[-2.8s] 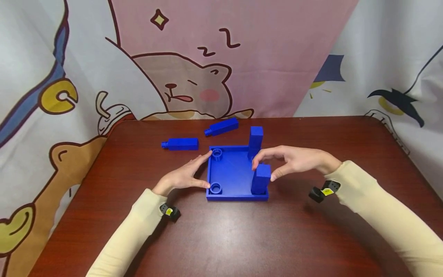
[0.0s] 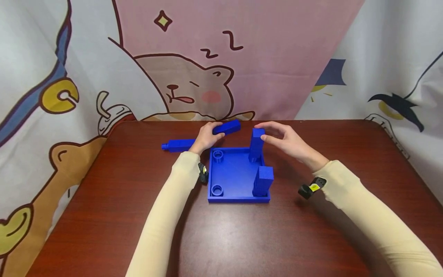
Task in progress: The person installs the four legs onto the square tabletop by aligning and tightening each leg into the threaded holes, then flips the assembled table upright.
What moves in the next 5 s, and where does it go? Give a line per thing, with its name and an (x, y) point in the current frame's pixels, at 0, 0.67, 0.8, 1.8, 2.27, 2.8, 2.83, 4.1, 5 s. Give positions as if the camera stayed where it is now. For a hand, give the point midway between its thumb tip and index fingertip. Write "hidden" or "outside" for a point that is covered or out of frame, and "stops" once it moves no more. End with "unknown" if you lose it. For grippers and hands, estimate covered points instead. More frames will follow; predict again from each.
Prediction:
blue square table leg: (225, 129) (224, 131) (224, 131) (228, 130) (225, 134) (223, 140) (223, 141) (217, 143) (218, 143)
left hand: (228, 129) (224, 130) (224, 130) (226, 133) (223, 139) (222, 145) (221, 146) (218, 144) (221, 129)

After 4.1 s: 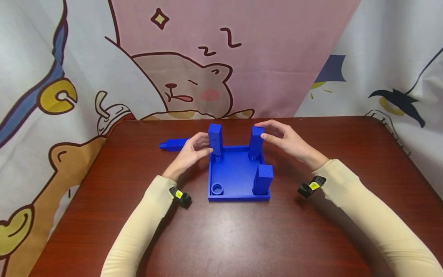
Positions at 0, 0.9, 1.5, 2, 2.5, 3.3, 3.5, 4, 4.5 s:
left hand: (217, 143) (220, 128) (217, 126) (215, 124) (217, 125) (218, 126) (217, 123) (220, 126) (220, 129)

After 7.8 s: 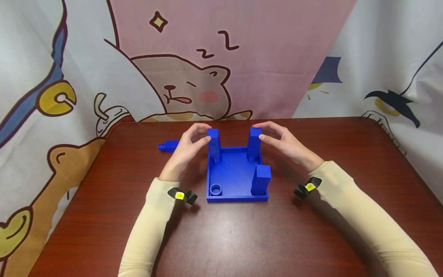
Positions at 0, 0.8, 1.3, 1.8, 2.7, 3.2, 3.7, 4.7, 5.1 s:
left hand: (215, 133) (211, 130) (216, 135) (216, 132) (216, 135) (217, 133) (217, 132) (194, 136) (194, 141)

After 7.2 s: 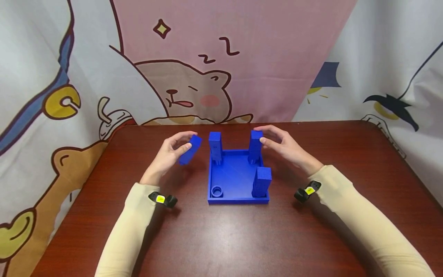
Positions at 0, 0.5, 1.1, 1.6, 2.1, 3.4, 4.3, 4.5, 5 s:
blue square table leg: (189, 151) (203, 160) (217, 171) (216, 179) (216, 180) (217, 181) (216, 179) (216, 181) (217, 183)
left hand: (198, 139) (209, 146) (221, 156) (218, 166) (219, 169) (223, 170) (216, 166) (217, 168) (220, 171)

